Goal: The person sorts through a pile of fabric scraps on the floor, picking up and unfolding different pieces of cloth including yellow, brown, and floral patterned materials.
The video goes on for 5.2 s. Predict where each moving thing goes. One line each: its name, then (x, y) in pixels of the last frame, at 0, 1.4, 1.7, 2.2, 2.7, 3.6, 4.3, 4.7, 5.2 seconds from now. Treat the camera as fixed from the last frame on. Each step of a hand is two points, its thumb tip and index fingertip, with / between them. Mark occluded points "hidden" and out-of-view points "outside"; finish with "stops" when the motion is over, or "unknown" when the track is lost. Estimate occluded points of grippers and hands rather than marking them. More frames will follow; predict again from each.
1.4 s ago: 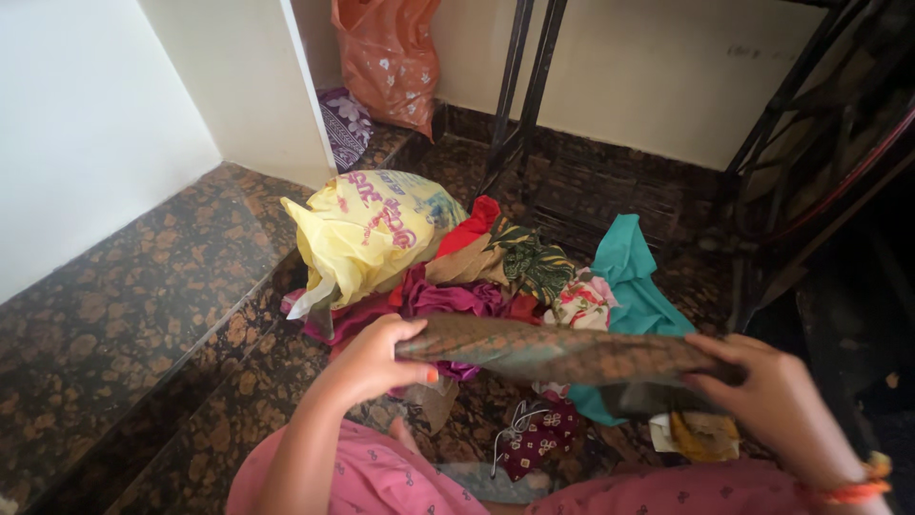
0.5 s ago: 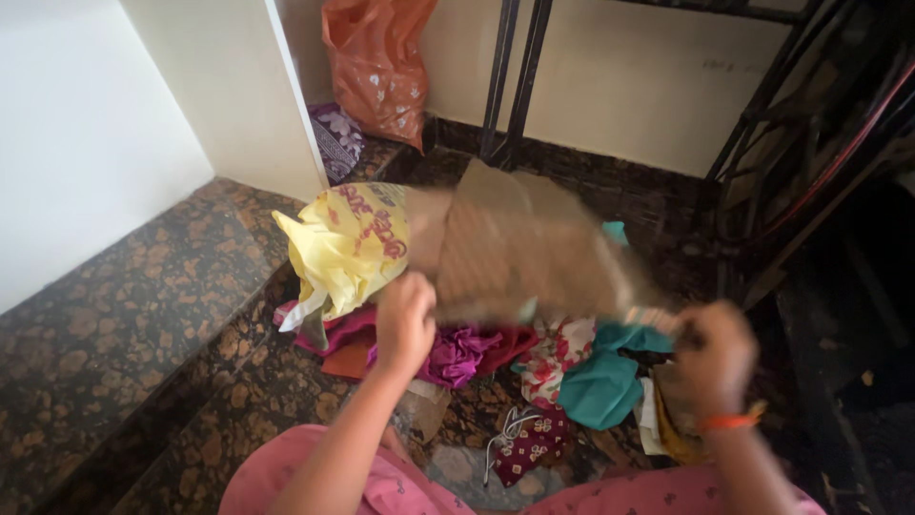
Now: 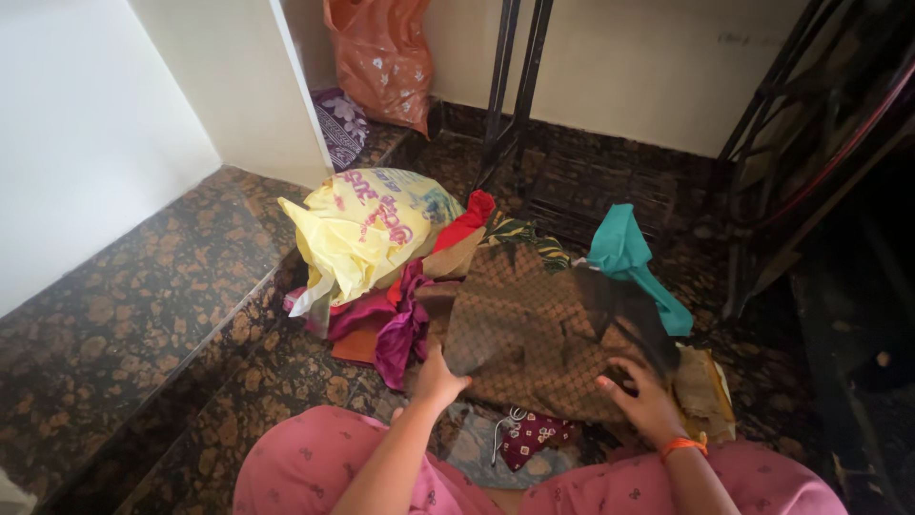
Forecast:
brown and teal brocade cloth: (543, 332) (546, 344) (548, 344) (548, 342) (479, 307) (476, 321) (438, 293) (526, 275) (568, 346)
left hand: (469, 378)/(440, 346) (461, 391)/(451, 402) (476, 384)/(468, 399) (481, 381)/(462, 366) (481, 383)/(495, 368) (423, 365)/(467, 348) (373, 380)/(401, 357) (412, 369)/(452, 364) (500, 387)/(499, 402)
right hand: (601, 381)/(613, 360) (624, 393)/(636, 387) (609, 398)/(624, 401) (633, 385)/(647, 382) (462, 391)/(468, 356) (470, 413)/(448, 369) (496, 269)/(488, 265) (627, 323)/(622, 318) (652, 376)/(646, 370)

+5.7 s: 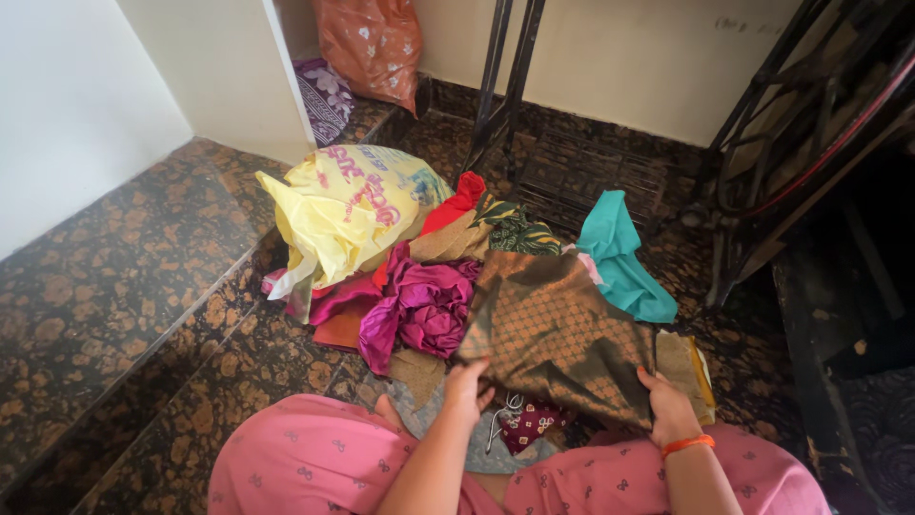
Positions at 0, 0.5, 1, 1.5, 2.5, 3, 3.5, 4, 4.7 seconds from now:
brown and teal brocade cloth: (555, 332) (546, 336) (546, 332) (562, 336) (545, 371) (505, 345) (505, 338) (528, 352) (527, 374)
left hand: (482, 358)/(477, 361) (470, 372)/(454, 355) (475, 340)/(468, 339) (497, 335)/(497, 335) (481, 370)/(473, 376) (490, 372)/(494, 362) (502, 363)/(501, 357) (499, 368)/(502, 363) (492, 361)/(468, 344)
right hand: (642, 368)/(635, 365) (647, 365)/(636, 362) (627, 382)/(622, 378) (655, 380)/(660, 373) (641, 384)/(641, 371) (559, 395)/(552, 369) (491, 431)/(489, 388) (593, 359)/(582, 343) (566, 381)/(564, 361)

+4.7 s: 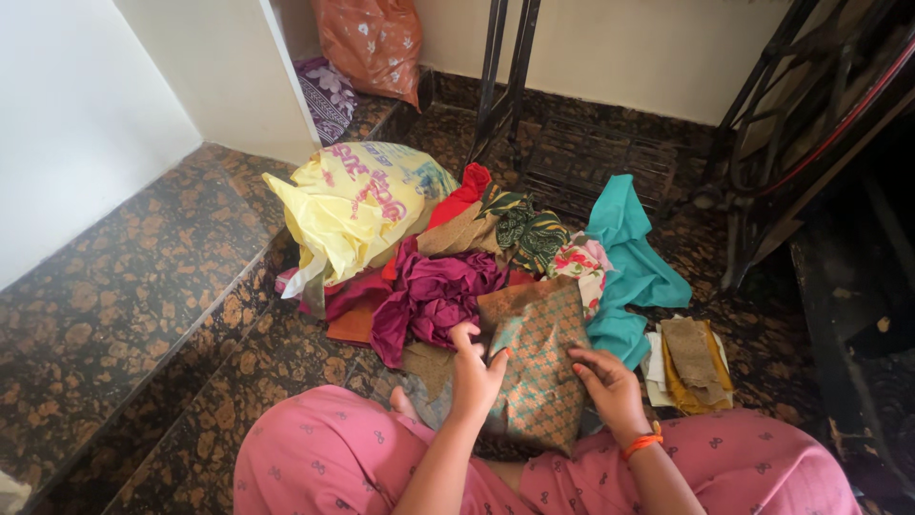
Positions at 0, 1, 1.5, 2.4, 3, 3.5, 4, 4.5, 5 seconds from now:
brown and teal brocade cloth: (538, 360) (541, 358) (552, 366) (574, 310) (532, 357) (526, 355) (511, 350) (623, 314) (707, 333)
left hand: (502, 349)/(477, 333) (503, 360)/(502, 348) (516, 356)/(513, 334) (488, 337)/(499, 336) (487, 355)/(513, 355) (490, 339)/(535, 344) (514, 354)/(514, 342) (503, 355)/(503, 352) (497, 367)/(497, 361)
right hand: (577, 367)/(575, 347) (582, 372)/(584, 362) (599, 319)/(583, 317) (593, 330)/(596, 311) (518, 412)/(508, 387) (540, 352)/(550, 332) (528, 359)/(537, 334) (647, 329)/(641, 327) (726, 332)/(722, 326)

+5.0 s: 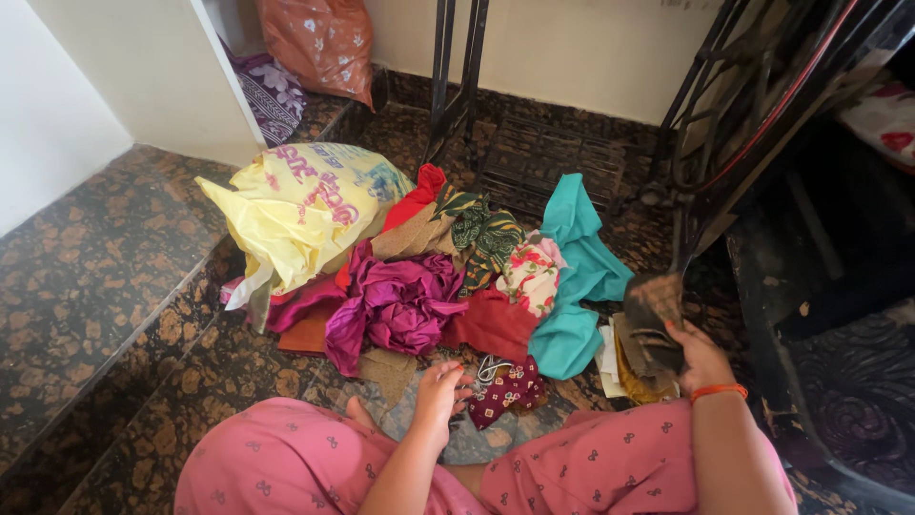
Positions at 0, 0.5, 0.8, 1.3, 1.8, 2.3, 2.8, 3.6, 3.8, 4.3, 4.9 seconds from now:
brown and teal brocade cloth: (653, 323) (662, 319) (646, 329) (641, 333) (637, 330) (659, 291) (643, 339) (625, 333) (643, 347) stops
small dark red cloth scrap: (493, 323) (493, 323) (493, 323) (493, 323) (493, 323) (493, 323) (493, 323) (493, 323) (493, 323) (443, 320) (429, 361)
left hand: (457, 370)/(458, 364) (456, 370)/(456, 363) (456, 372)/(457, 365) (456, 373)/(457, 365) (458, 374)/(457, 365) (457, 377)/(460, 370) (460, 371)/(461, 363) (461, 375)/(460, 367) (462, 375)/(460, 369) (445, 358)/(460, 367) (434, 346)/(440, 332)
right hand: (670, 322)/(666, 316) (683, 319)/(696, 315) (665, 331)/(676, 327) (654, 342)/(680, 323) (657, 330)/(668, 325) (711, 291)/(704, 294) (654, 318)/(681, 296) (601, 336)/(616, 304) (552, 346)/(549, 326) (478, 363)/(470, 351) (507, 415)/(498, 408)

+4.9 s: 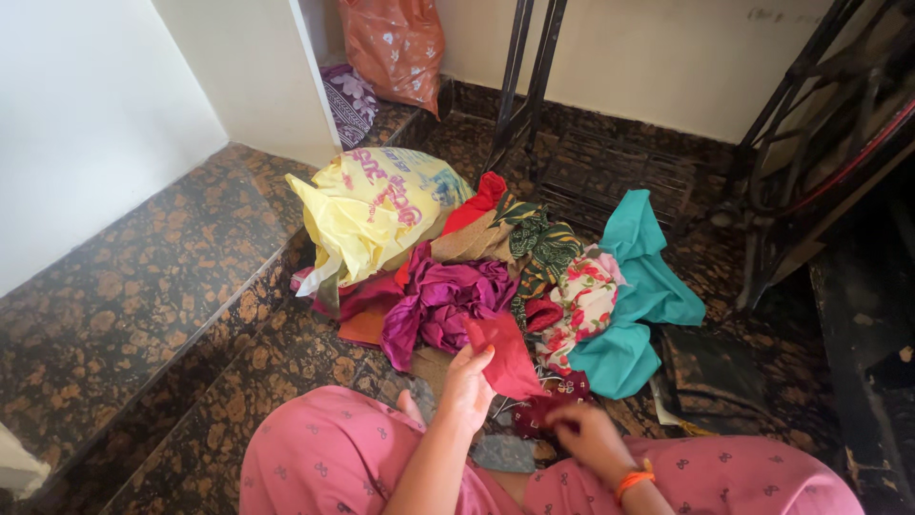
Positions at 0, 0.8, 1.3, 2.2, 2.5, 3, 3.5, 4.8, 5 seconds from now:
small dark red cloth scrap: (503, 358) (552, 391) (546, 397) (539, 389) (548, 376) (554, 415) (547, 398) (543, 403) (554, 384)
left hand: (489, 348)/(496, 336) (552, 397)/(522, 361) (528, 388)/(535, 376) (515, 365)/(524, 360) (540, 385)/(543, 362) (524, 382)/(548, 390) (514, 360)/(514, 365) (526, 362)/(532, 357) (477, 330)/(529, 345)
right hand: (558, 427)/(548, 419) (556, 399)/(554, 390) (558, 396)/(556, 392) (557, 378)/(557, 368) (556, 367)/(554, 356) (565, 368)/(570, 339) (567, 378)/(560, 350) (546, 387)/(546, 378) (557, 364)/(548, 360)

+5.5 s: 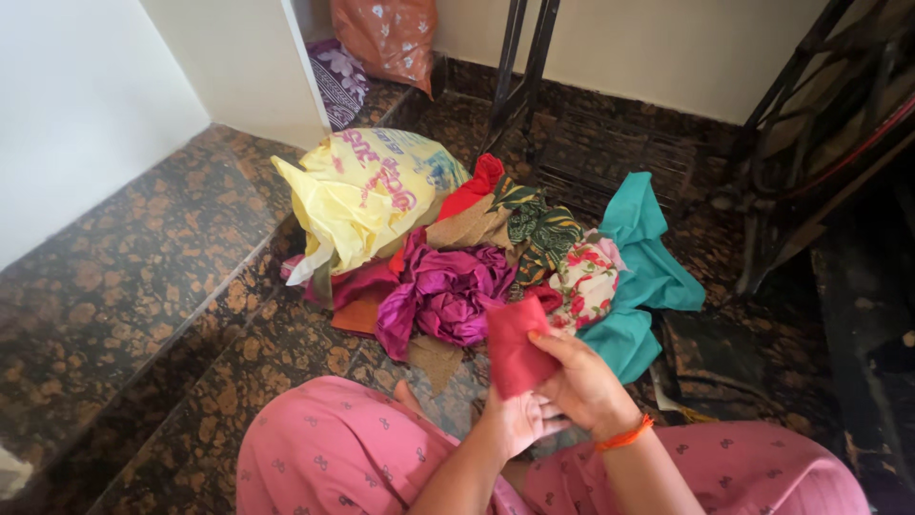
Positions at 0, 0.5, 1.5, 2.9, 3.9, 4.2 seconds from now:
small dark red cloth scrap: (519, 345) (542, 366) (523, 368) (556, 383) (742, 314) (709, 338)
left hand: (506, 352)/(559, 368) (494, 342)/(513, 338) (513, 361)/(522, 355) (535, 381)/(534, 372) (512, 375)/(512, 366) (510, 375)/(511, 365)
right hand: (546, 335)/(530, 329) (580, 359)/(573, 358) (561, 377)/(556, 361) (567, 390)/(566, 376) (745, 335)/(749, 327) (694, 352)/(711, 344)

